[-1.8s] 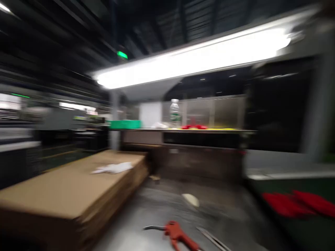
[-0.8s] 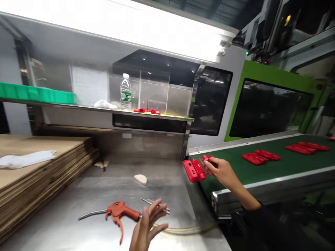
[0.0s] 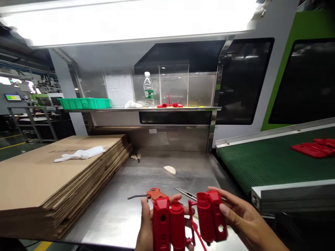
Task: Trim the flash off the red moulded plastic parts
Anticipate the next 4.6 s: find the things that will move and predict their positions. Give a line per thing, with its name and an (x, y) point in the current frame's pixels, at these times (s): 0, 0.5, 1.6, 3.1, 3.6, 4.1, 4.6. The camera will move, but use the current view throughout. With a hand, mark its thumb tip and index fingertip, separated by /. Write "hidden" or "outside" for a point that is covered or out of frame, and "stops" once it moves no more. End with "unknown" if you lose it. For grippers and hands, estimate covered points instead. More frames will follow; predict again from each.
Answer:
red moulded plastic part: (169, 224) (143, 224) (159, 224) hidden hidden hidden outside
red moulded plastic part: (211, 216) (183, 209) (207, 186) (206, 191) stops
thin red plastic runner: (193, 223) (163, 216) (178, 216) hidden hidden hidden hidden
slim metal utility knife: (186, 194) (186, 194) (186, 194) (186, 194) (186, 194) (176, 180) (186, 215)
left hand: (150, 197)/(182, 196) (142, 197)/(161, 202) (159, 201)/(171, 211) unknown
right hand: (221, 202)/(210, 188) (190, 192)/(182, 186) (212, 192)/(207, 183) unknown

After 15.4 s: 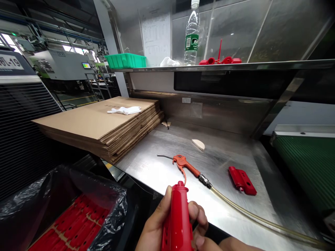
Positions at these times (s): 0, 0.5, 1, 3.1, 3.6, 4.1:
red moulded plastic part: (177, 222) (178, 220) (166, 188) (143, 209) (140, 203) (132, 203)
slim metal utility knife: hidden hidden (203, 191) (198, 168) (198, 168) hidden
left hand: (169, 186)/(184, 196) (178, 183)/(190, 196) (164, 167)/(168, 169) (128, 195)/(145, 183) (123, 192)/(150, 177) (115, 186)/(143, 177)

